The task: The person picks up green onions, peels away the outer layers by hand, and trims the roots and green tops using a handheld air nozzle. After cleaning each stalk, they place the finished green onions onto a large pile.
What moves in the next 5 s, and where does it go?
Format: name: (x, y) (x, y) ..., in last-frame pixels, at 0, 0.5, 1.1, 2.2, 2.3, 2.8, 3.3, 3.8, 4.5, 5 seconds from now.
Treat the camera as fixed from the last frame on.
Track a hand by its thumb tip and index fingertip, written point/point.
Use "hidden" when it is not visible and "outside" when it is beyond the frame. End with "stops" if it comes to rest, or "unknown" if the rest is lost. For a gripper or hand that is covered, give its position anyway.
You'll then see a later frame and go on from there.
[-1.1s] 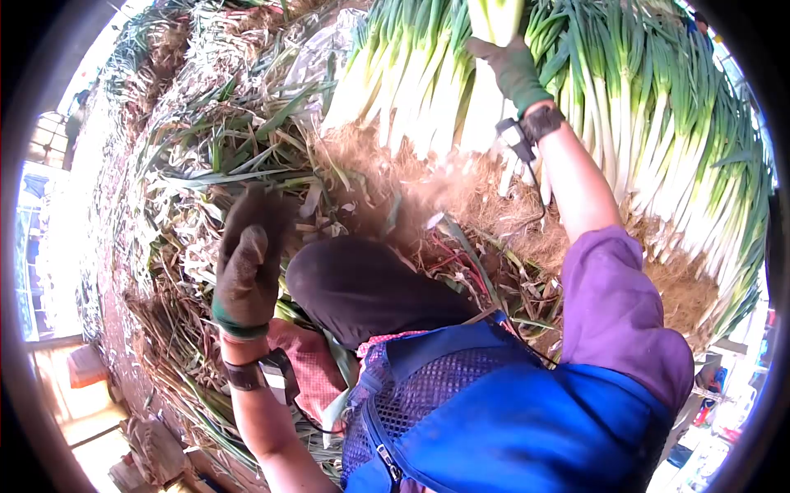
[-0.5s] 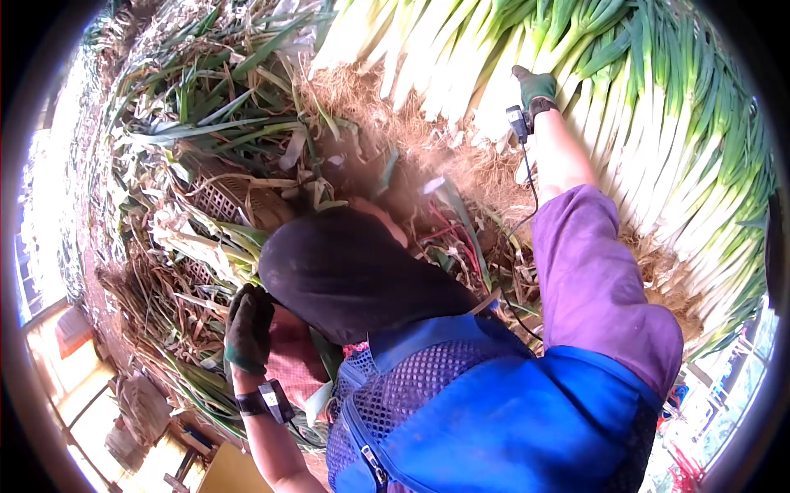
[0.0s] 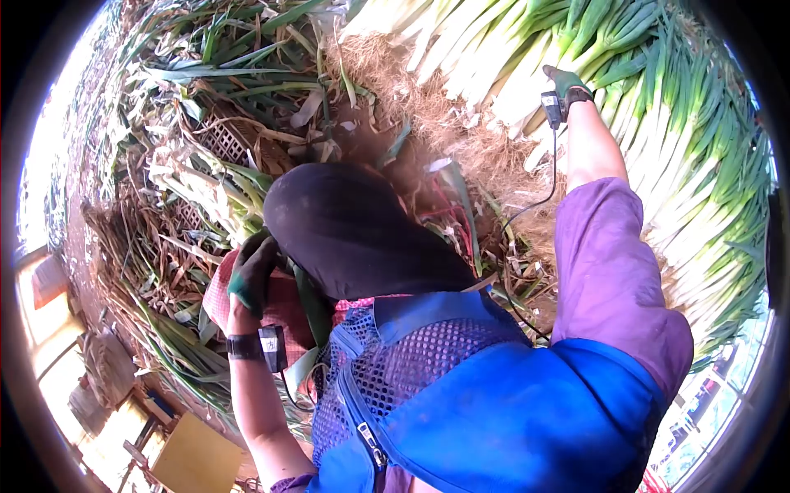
bunch of peeled green onions: (533, 76) (518, 86) hidden hidden hidden hidden hidden hidden hidden hidden
bunch of thick green onions: (232, 212) (232, 212) (232, 212) (153, 226) (164, 232) (156, 234) (159, 253) (140, 277) (125, 311) (138, 290)
handful of thin onion stalks and peels: hidden hidden (239, 228) (207, 170) (203, 178) (193, 185) (196, 186) (159, 130) (207, 135) (169, 222)
left hand: (270, 245)/(272, 231) (303, 246)/(300, 247) (240, 281)/(245, 258) (168, 222)/(170, 211) (182, 219)/(187, 211) (169, 230)/(183, 223) (178, 245)/(180, 233) (153, 268)/(162, 266) (128, 294)/(135, 286) (141, 272)/(146, 262)
right hand: (542, 65)/(549, 81) (463, 123)/(455, 121) (214, 203)/(217, 197) (183, 157)/(185, 159) (181, 168)/(185, 163) (158, 177)/(163, 176) (174, 192)/(174, 187) (137, 125)/(141, 114) (193, 135)/(199, 126) (165, 232)/(168, 225)

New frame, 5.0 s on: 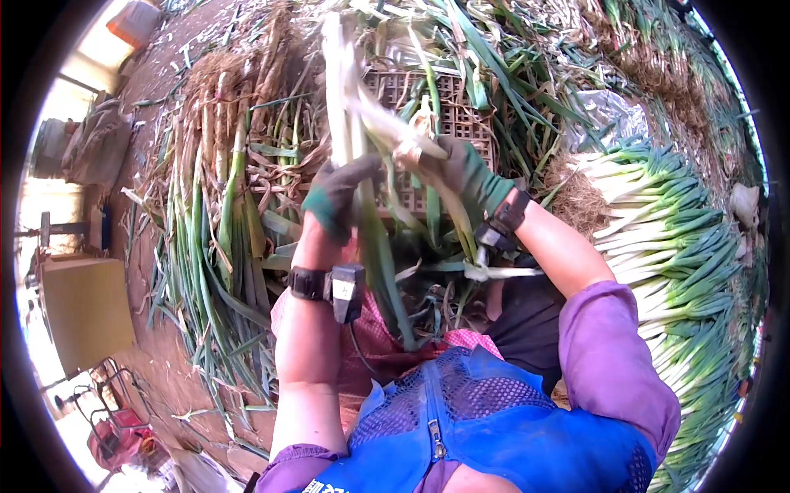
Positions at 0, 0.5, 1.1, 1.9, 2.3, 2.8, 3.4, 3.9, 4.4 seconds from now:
bunch of thick green onions: (354, 173) (362, 182) (401, 169) (452, 182) (472, 190) (455, 186) (404, 151) (445, 154) (431, 165)
handful of thin onion stalks and peels: (430, 160) (541, 111) (492, 154) (560, 93) (623, 78) (614, 68) (585, 247) hidden hidden
left hand: (372, 161)/(375, 157) (378, 166)/(388, 155) (418, 182)/(422, 169) (458, 189)/(460, 194) (448, 236)/(464, 223) (438, 223)/(453, 217) (429, 179)/(424, 165) (455, 186)/(442, 169) (457, 178)/(450, 166)
right hand: (417, 161)/(419, 157) (544, 87)/(544, 74) (481, 146)/(476, 144) (544, 89)/(546, 76) (624, 60)/(615, 54) (623, 47)/(615, 55) (603, 269)/(606, 265) (467, 60)/(479, 52) (467, 54)/(456, 52)

